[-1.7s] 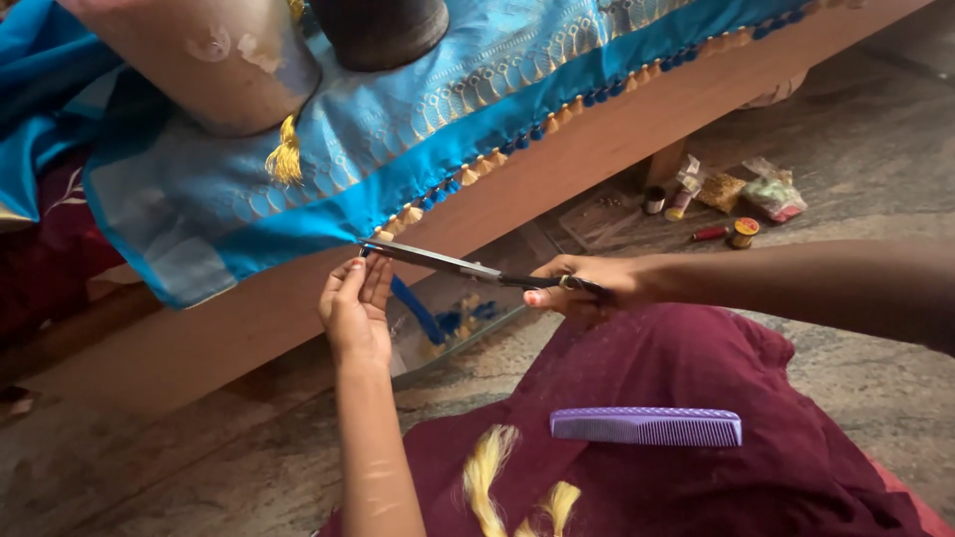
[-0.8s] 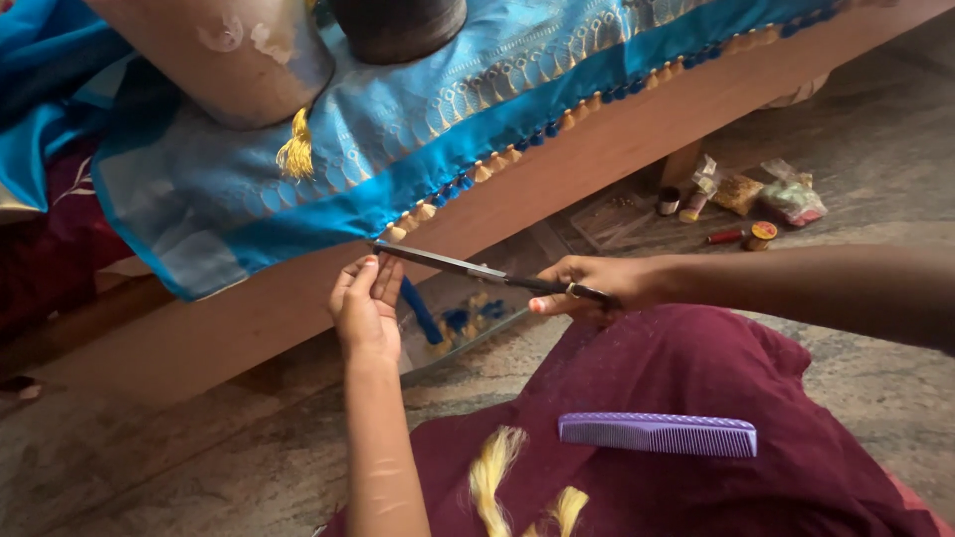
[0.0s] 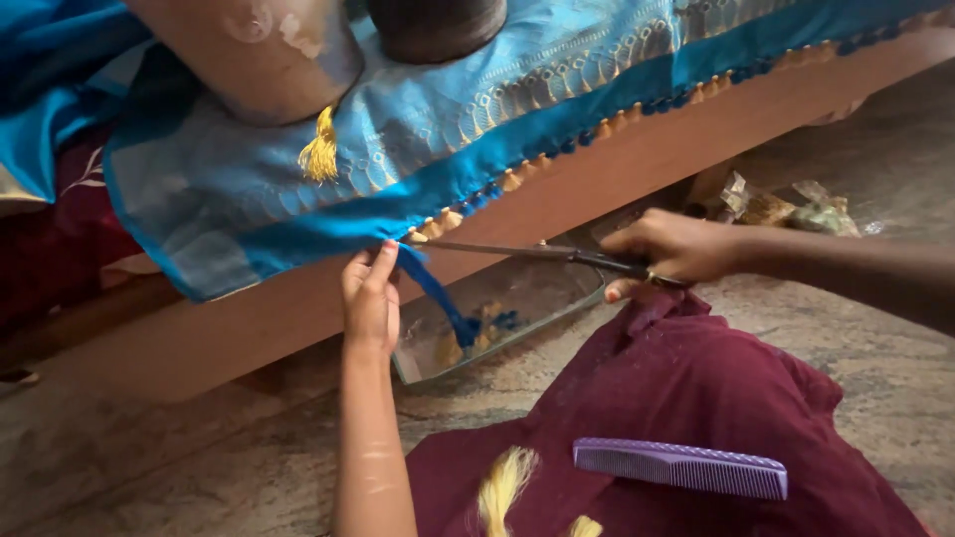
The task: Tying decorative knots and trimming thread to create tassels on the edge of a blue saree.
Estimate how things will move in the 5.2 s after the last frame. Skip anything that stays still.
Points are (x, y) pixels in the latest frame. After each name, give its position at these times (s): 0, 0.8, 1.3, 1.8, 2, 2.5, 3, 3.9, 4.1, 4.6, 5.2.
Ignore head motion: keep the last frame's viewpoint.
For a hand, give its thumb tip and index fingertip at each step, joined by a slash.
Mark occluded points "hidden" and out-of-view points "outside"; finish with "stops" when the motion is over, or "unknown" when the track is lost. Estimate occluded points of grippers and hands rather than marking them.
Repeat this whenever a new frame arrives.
metal scissors with black handles: (560, 254) (546, 220) (520, 228) (523, 230) (525, 231) hidden hidden hidden hidden hidden hidden
blue thread bundle with needle: (434, 291) (439, 313) (440, 310) (445, 318) (450, 318) (433, 309) (467, 305) (610, 401) stops
left hand: (390, 244)/(398, 246) (411, 257)/(434, 257) (414, 263)/(433, 258) (416, 263)/(436, 260) (419, 263)/(435, 262) (398, 270)/(415, 262) (433, 251)/(457, 244) (407, 320)/(398, 314) (381, 281)/(384, 281) (391, 249)/(402, 242) (421, 255)/(423, 250)
right hand: (611, 297)/(631, 281) (609, 267)/(618, 220) (573, 265)/(599, 232) (588, 270)/(601, 230) (588, 275)/(604, 238) (700, 429)/(696, 410) (599, 446)/(580, 410) (654, 365)/(642, 359) (524, 328)/(514, 318) (451, 246)/(439, 237) (454, 233)/(456, 233)

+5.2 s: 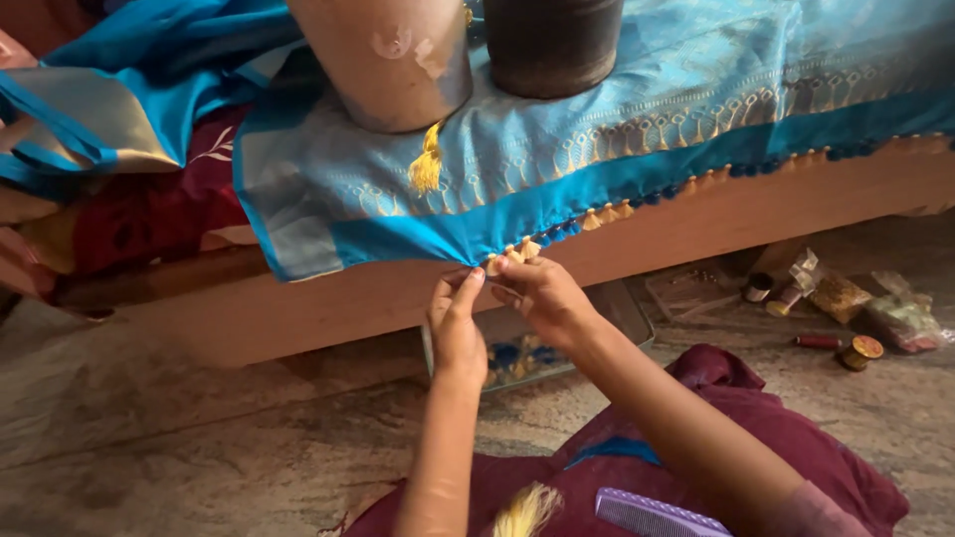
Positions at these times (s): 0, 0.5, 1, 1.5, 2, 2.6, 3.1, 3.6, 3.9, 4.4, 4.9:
blue thread bundle with needle: (619, 449) (619, 449) (619, 449) (619, 449) (619, 449) (671, 448) (634, 398) (503, 359) (490, 356) (486, 346) (483, 333)
left hand: (475, 274)/(476, 269) (457, 250)/(471, 248) (437, 252)/(479, 230) (430, 245)/(481, 240) (455, 252)/(517, 234) (500, 230)/(527, 219) (505, 267)/(505, 260) (424, 259)/(427, 257) (439, 266)/(445, 262) stops
right hand: (508, 258)/(510, 258) (584, 218)/(564, 223) (602, 206)/(591, 210) (528, 237)/(523, 232) (603, 357)/(604, 351) (749, 494)/(750, 487) (585, 359)/(577, 350) (474, 306)/(471, 302) (475, 285)/(470, 282) (468, 286)/(464, 283) (467, 277)/(463, 276)

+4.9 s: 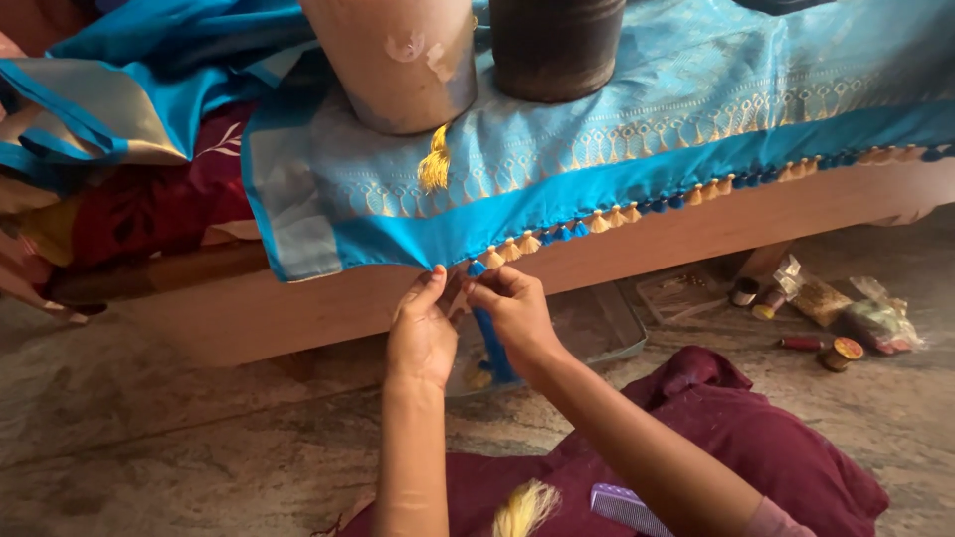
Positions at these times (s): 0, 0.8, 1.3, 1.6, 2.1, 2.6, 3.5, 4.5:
blue thread bundle with needle: (494, 343) (494, 339) (494, 368) (491, 345) (506, 364) (475, 335) (500, 381) (445, 360)
left hand: (437, 271)/(442, 269) (434, 263)/(445, 255) (445, 259)/(457, 257) (446, 258)/(459, 262) (446, 258)/(461, 259) (450, 257)/(455, 258) (434, 258)/(446, 258) (452, 259)/(470, 252)
right hand: (468, 284)/(464, 283) (462, 276)/(460, 275) (469, 282)/(467, 279) (469, 279)/(468, 279) (471, 278)/(467, 276) (470, 263)/(480, 235) (460, 259)/(461, 253) (447, 211)/(449, 208)

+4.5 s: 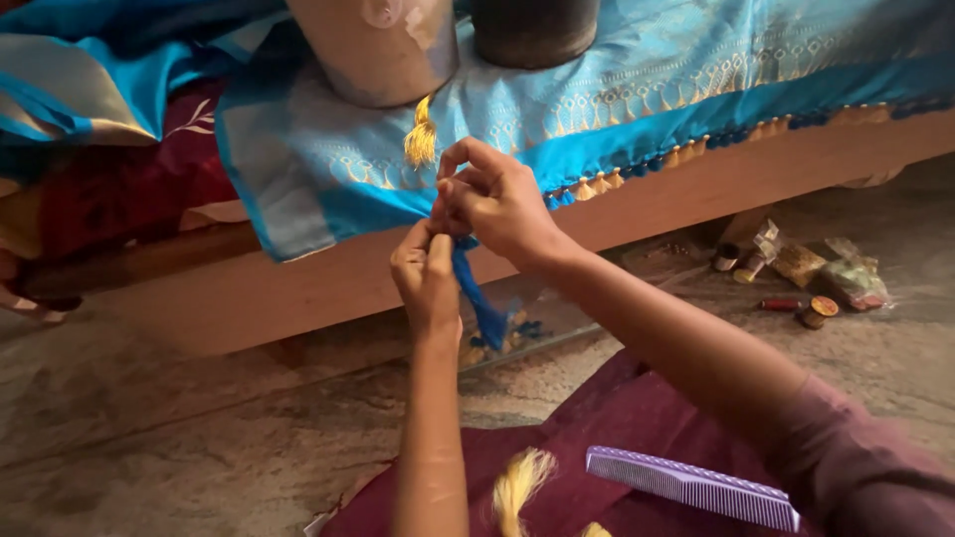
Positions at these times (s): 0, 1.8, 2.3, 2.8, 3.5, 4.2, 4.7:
blue thread bundle with needle: (476, 295) (471, 135) (477, 129) (507, 128) (466, 321) (478, 322) (461, 278)
left hand: (446, 233)/(464, 225) (457, 233)/(488, 225) (467, 232)/(493, 223) (465, 236)/(453, 231) (448, 246)/(431, 256) (444, 263)/(440, 257) (463, 272)/(457, 265)

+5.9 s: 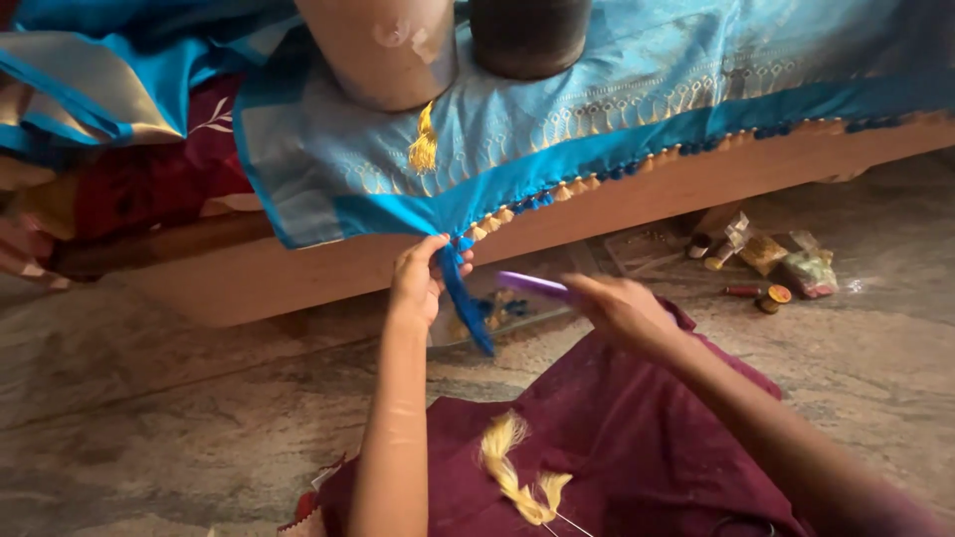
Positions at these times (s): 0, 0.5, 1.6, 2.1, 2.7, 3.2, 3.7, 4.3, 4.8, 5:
blue thread bundle with needle: (464, 301) (442, 288) (462, 297) (448, 291) (479, 306) (463, 295) (456, 296) (461, 297) (458, 317) (469, 314)
purple plastic comb: (567, 291) (531, 256) (527, 267) (559, 270) (560, 271) (556, 283) (599, 451) stops
left hand: (441, 238)/(452, 240) (437, 242)/(446, 245) (437, 242)/(448, 244) (448, 250)/(451, 271) (452, 253)/(459, 266) (450, 250)/(464, 258) (454, 274)/(467, 277) (437, 273)/(441, 259) (450, 264)/(442, 257) (446, 275)/(442, 263)
right hand: (584, 311)/(561, 286) (521, 269)/(497, 256) (528, 274)/(512, 265) (514, 252)/(495, 254) (518, 263)/(504, 260) (516, 282)/(500, 278) (577, 375)/(568, 373) (450, 266)/(440, 276) (459, 276)/(451, 267) (441, 249)/(436, 263)

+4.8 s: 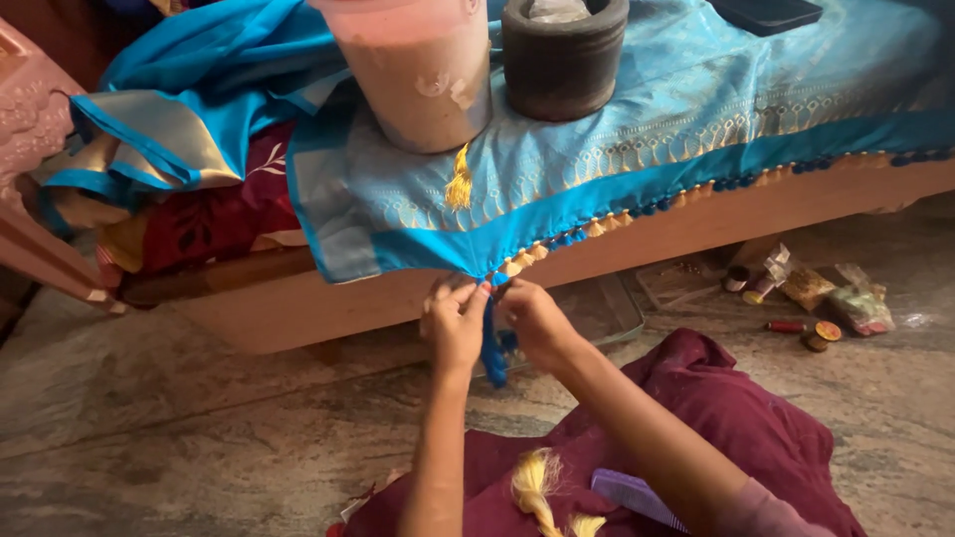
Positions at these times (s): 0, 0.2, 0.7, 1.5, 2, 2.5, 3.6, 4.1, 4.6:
blue thread bundle with needle: (492, 340) (503, 338) (486, 332) (488, 331) (496, 332) (490, 339) (495, 339) (480, 322) (485, 323)
left hand: (486, 287)/(478, 279) (481, 297)/(477, 285) (480, 280)/(487, 291) (485, 293)/(490, 292) (482, 291)/(482, 290) (479, 291)/(477, 287) (477, 288)/(474, 287) (469, 282)/(462, 281) (465, 279)/(461, 274)
right hand: (495, 299)/(486, 289) (477, 272)/(471, 285) (483, 296)/(471, 303) (488, 187)/(483, 174) (480, 177)/(478, 170) (486, 169)/(482, 162) (512, 263)/(505, 263) unknown

